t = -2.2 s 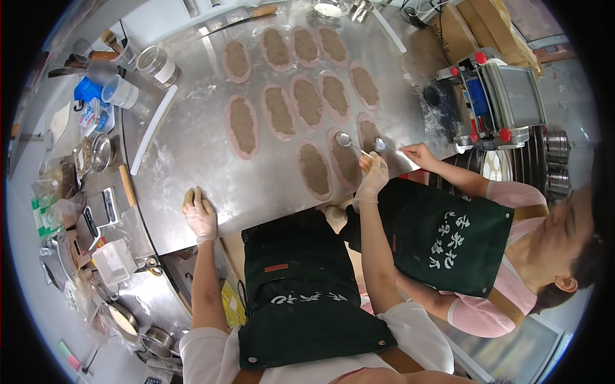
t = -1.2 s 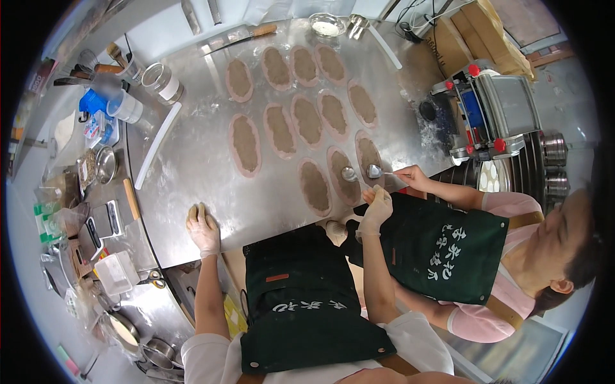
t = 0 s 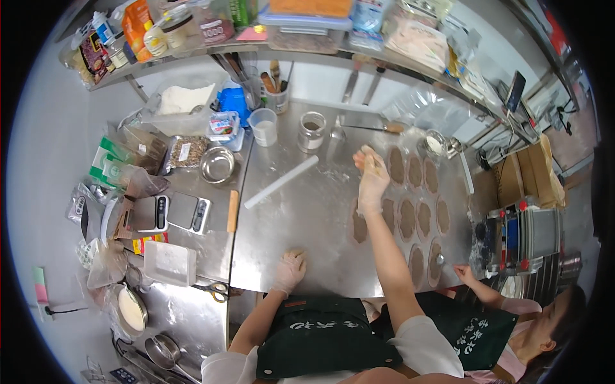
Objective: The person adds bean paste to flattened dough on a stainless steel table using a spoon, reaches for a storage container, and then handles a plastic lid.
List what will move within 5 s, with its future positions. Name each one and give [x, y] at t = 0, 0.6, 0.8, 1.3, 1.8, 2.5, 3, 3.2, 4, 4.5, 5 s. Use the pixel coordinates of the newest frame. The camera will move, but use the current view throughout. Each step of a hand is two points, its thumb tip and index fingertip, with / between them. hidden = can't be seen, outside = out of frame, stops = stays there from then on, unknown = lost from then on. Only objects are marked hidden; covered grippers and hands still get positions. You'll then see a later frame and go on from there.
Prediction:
metal spoon: [350, 146] [314, 133] [318, 130] [324, 137] [290, 159] [274, 156] stops
white rolling pin: [282, 181] [282, 181] [282, 181] [282, 181] [279, 187] [290, 180] [284, 177] [284, 179] [330, 202] [344, 124] [326, 124]
left hand: [303, 261]/[303, 250] [293, 236]/[296, 230] [300, 228]/[303, 221] [300, 215]/[302, 208] [272, 200]/[268, 188] [266, 199]/[263, 187] [262, 196]/[262, 184] [266, 201]/[264, 190] [320, 233]/[321, 227] [301, 227]/[295, 210] [301, 229]/[296, 211]
right hand: [369, 158]/[366, 152] [322, 149]/[320, 142] [329, 153]/[328, 144] [333, 158]/[331, 151] [315, 162]/[311, 163] [303, 210]/[296, 214] [313, 241]/[307, 243] [320, 243]/[314, 244] [324, 217]/[323, 219] [350, 129]/[346, 125] [333, 130]/[332, 118]

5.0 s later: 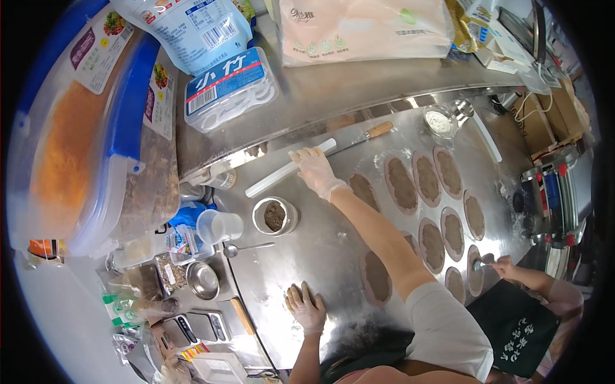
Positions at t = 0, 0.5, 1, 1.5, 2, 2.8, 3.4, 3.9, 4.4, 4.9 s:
clear jar of bean paste: [276, 216] [276, 216] [276, 216] [273, 210] [308, 307] [344, 324] [340, 325] [339, 334] [340, 358] [348, 365]
black jar lid: [519, 202] [519, 202] [519, 202] [519, 202] [519, 202] [501, 196] [342, 335] [349, 339] [367, 374] [381, 382]
left hand: [318, 297]/[304, 284] [316, 290]/[303, 277] [291, 260]/[274, 251] [261, 207]/[265, 204] [286, 318]/[277, 299] [319, 338]/[309, 326] [297, 344]/[305, 331] [306, 324]/[319, 311] [313, 355]/[317, 325] [322, 361]/[328, 333]
right hand: [302, 170]/[294, 156] [336, 306]/[337, 296] [360, 331]/[362, 324] [381, 332]/[384, 324] [503, 207]/[515, 207] [499, 189]/[500, 186] [346, 330]/[337, 313] [349, 330]/[347, 311] [359, 357]/[376, 331] [369, 362]/[374, 348]

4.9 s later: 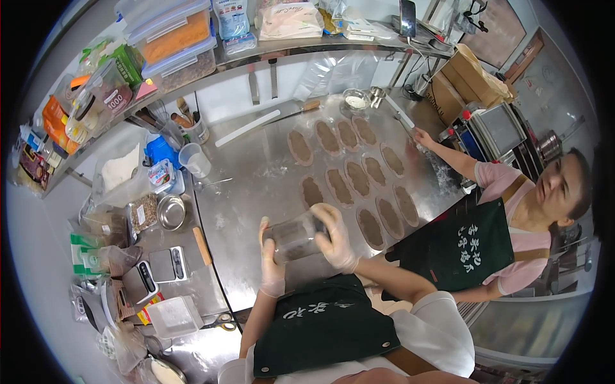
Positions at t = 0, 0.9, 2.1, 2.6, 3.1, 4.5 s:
clear jar of bean paste: [293, 238] [301, 241] [452, 32] [417, 15] [416, 10] [416, 10]
black jar lid: [322, 228] [324, 238] [462, 24] [421, 0] stops
left hand: [269, 240]/[274, 221] [271, 232]/[284, 218] [380, 199]/[376, 196] [378, 222]/[369, 221] [360, 246]/[356, 243] [363, 261]/[359, 260]
right hand: [312, 239]/[311, 214] [315, 252]/[316, 217] [439, 37]/[452, 34] [418, 25]/[424, 21] [406, 173]/[400, 163] [402, 214]/[393, 207]

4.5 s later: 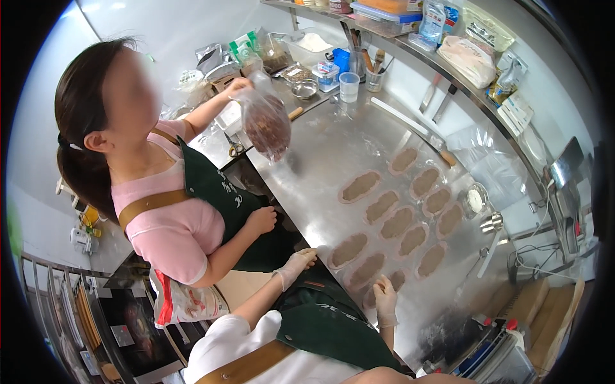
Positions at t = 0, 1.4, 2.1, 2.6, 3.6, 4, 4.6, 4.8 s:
left hand: [315, 252]/[317, 253] [324, 274]/[326, 271] [344, 266]/[346, 265] [347, 259]/[349, 256] [347, 274]/[348, 273] [354, 275]/[355, 274] stops
right hand: [376, 286]/[382, 276] [368, 319]/[376, 307] [387, 311]/[394, 299] [382, 309]/[389, 298] [389, 311]/[395, 298] stops

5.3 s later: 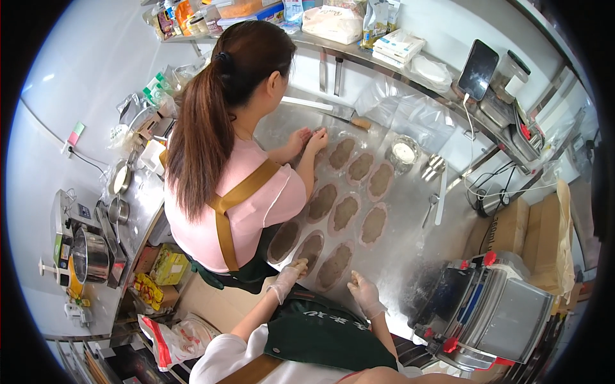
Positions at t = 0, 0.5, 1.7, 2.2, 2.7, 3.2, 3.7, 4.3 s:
left hand: [305, 264]/[308, 262] [307, 266]/[309, 265] [195, 332]/[199, 330] [172, 294]/[177, 293] [150, 247]/[155, 255] [139, 194]/[142, 202] [148, 189]/[150, 196] [178, 126]/[187, 124]
right hand: [350, 286]/[354, 274] [352, 287]/[356, 274] [209, 324]/[205, 315] [173, 288]/[170, 279] [153, 240]/[153, 231] [153, 154]/[156, 145] [171, 171]/[175, 163] [154, 116]/[159, 103]

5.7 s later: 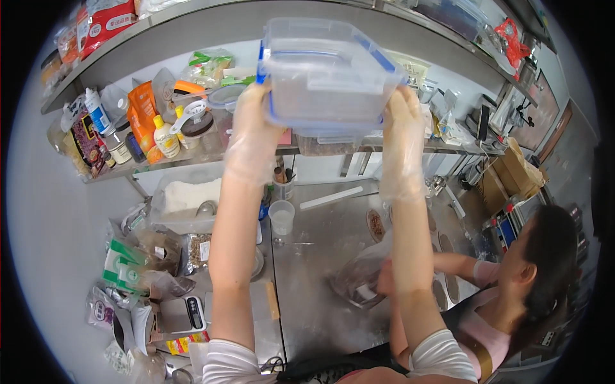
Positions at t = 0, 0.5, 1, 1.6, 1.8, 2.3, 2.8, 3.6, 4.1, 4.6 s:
clear plastic container with blue latches: [327, 82] [279, 294] [333, 313] [342, 320] stops
clear plastic lid with blue rim: [329, 62] [279, 290] [256, 307] [356, 337] [341, 335] [337, 317] [339, 319] [337, 320] [336, 320] [343, 321]
left hand: [268, 82]/[284, 73] [249, 305]/[247, 284] [234, 320]/[231, 308] [336, 341]/[343, 334] [323, 331]/[319, 321] [320, 318]/[307, 306] [321, 321]/[309, 309] [317, 321]/[310, 315] [317, 321]/[309, 316] [322, 328]/[313, 319]
right hand: [398, 91]/[380, 80] [335, 328]/[325, 324] [355, 343]/[348, 338] [380, 327]/[371, 317] [362, 321]/[363, 316] [355, 309]/[366, 300] [357, 313]/[365, 306] [356, 315]/[358, 314] [356, 317]/[364, 315] [359, 332]/[367, 325]

